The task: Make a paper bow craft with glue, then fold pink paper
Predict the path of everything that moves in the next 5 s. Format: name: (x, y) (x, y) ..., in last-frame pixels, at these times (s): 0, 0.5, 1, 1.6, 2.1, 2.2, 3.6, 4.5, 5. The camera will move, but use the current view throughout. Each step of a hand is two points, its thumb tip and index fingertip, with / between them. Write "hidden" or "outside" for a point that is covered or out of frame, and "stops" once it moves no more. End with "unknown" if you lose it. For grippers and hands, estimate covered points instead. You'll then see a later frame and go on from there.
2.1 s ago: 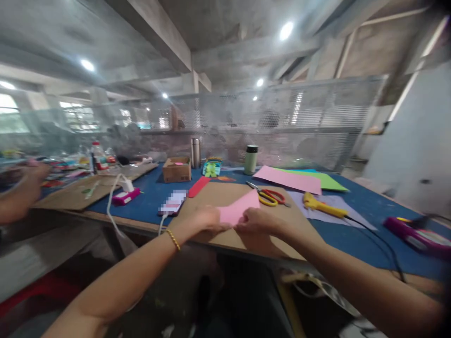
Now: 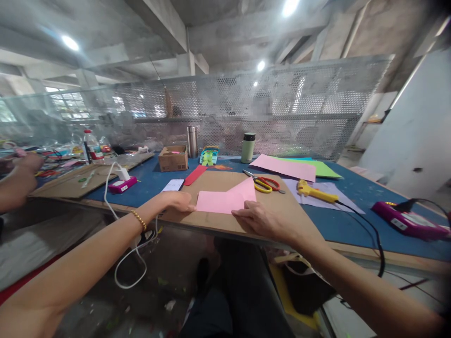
pink paper sheet: (229, 199) (229, 199) (234, 200) (234, 203) (231, 204) (232, 203) (233, 201) (238, 201) (240, 200)
left hand: (194, 210)/(184, 209) (220, 227)/(212, 218) (221, 241)/(222, 212) (220, 240)/(223, 213) (207, 232)/(207, 215) (206, 232)/(205, 215) (213, 233)/(211, 212) (238, 207)/(232, 204) (239, 204)/(233, 200)
right hand: (243, 216)/(235, 219) (241, 219)/(236, 220) (226, 225)/(225, 223) (257, 227)/(257, 226) (229, 245)/(230, 224) (233, 238)/(233, 225) (266, 190)/(266, 188) (264, 190)/(266, 186) (266, 191)/(270, 191)

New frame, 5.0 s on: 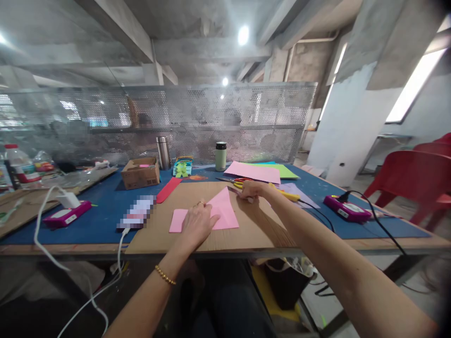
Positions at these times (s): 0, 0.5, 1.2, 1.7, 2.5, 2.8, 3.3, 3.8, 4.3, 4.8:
flat metal knife: hidden (238, 202) (244, 212) (246, 225) (244, 227) (240, 230) (239, 230) (235, 232) (230, 230) (227, 231)
left hand: (217, 216)/(210, 212) (219, 216)/(213, 214) (214, 214)/(208, 211) (220, 218)/(218, 213) (220, 218)/(220, 213) (220, 218)/(220, 213) (221, 218)/(220, 213) (221, 218)/(220, 214) (219, 212)/(213, 219) (213, 215)/(215, 212)
right hand: (241, 198)/(244, 197) (248, 204)/(248, 212) (252, 212)/(247, 213) (249, 225)/(242, 224) (248, 228)/(241, 227) (244, 228)/(235, 227) (245, 228)/(237, 228) (241, 228)/(243, 232) (234, 228)/(238, 233) (230, 228)/(237, 232)

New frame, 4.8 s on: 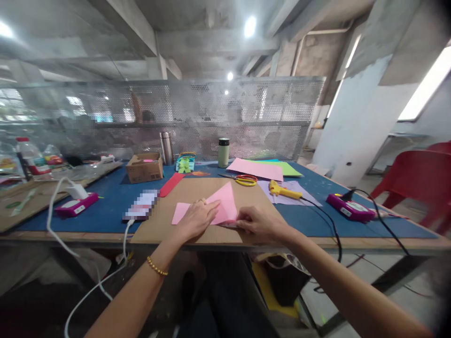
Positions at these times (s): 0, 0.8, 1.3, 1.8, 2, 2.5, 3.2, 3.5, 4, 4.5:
flat metal knife: (230, 224) (239, 222) (236, 223) (234, 223) (233, 222) (230, 223) (227, 224) (225, 223) (223, 224) (219, 223)
left hand: (216, 209)/(218, 206) (200, 215)/(198, 195) (203, 216)/(206, 221) (201, 217)/(208, 217) (200, 217)/(208, 217) (200, 217)/(209, 216) (201, 217)/(210, 215) (200, 217)/(209, 215) (200, 217)/(209, 215) (195, 215)/(208, 215)
right hand: (233, 222)/(240, 227) (240, 221)/(252, 226) (238, 221)/(249, 228) (236, 221)/(247, 227) (234, 220)/(245, 225) (232, 221)/(241, 227) (228, 221)/(239, 228) (227, 221)/(234, 226) (228, 221)/(233, 225) (223, 221)/(230, 225)

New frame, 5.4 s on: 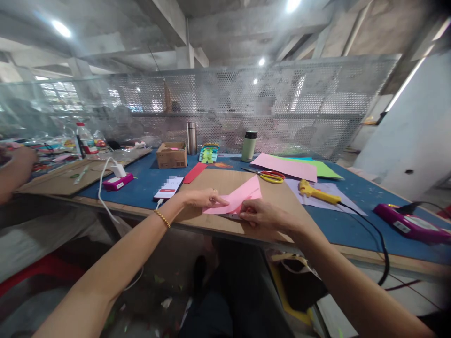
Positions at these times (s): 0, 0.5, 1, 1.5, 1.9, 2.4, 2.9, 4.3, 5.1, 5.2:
flat metal knife: (235, 217) (232, 217) (227, 217) (226, 216) (229, 216) (226, 216) (220, 215) (302, 194) stops
left hand: (214, 205)/(228, 207) (215, 205)/(229, 206) (213, 205)/(228, 205) (212, 206)/(227, 206) (213, 207)/(229, 207) (212, 207)/(228, 207) (213, 206)/(227, 206) (223, 211)/(228, 208) (196, 169)/(195, 167) (199, 169)/(196, 165)
right hand: (239, 216)/(242, 220) (236, 216)/(239, 219) (234, 215)/(233, 218) (232, 215)/(231, 218) (230, 216)/(229, 218) (229, 215)/(227, 218) (225, 215)/(226, 220) (267, 218)/(253, 197) (265, 216)/(251, 206) (265, 216)/(251, 207)

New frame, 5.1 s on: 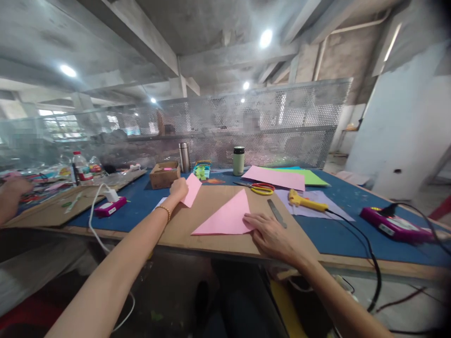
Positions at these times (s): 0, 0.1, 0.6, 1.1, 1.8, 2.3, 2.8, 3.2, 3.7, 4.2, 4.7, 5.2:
pink paper sheet: (229, 218) (229, 217) (238, 215) (233, 216) (225, 219) (233, 224) (234, 219) (232, 213) stops
left hand: (188, 187)/(187, 186) (190, 187)/(187, 184) (229, 216)/(234, 213) unknown
right hand: (255, 230)/(242, 221) (255, 230)/(242, 221) (257, 222)/(248, 211) (267, 216)/(263, 213) (253, 238)/(241, 225) (262, 241)/(250, 239) unknown

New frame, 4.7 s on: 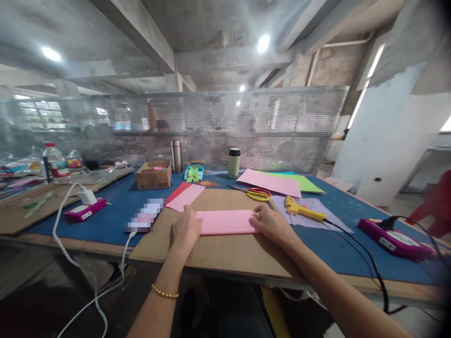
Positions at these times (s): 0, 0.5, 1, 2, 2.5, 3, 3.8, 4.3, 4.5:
left hand: (199, 218)/(192, 214) (198, 218)/(198, 216) (204, 222)/(200, 218) (208, 221)/(200, 217) (214, 224)/(200, 219) stops
right hand: (254, 218)/(256, 212) (254, 218)/(254, 215) (254, 218)/(253, 217) (256, 217)/(255, 214) (257, 219)/(257, 212) (257, 218)/(257, 214) (223, 249)/(225, 249) (261, 246)/(261, 251) (255, 235)/(260, 240)

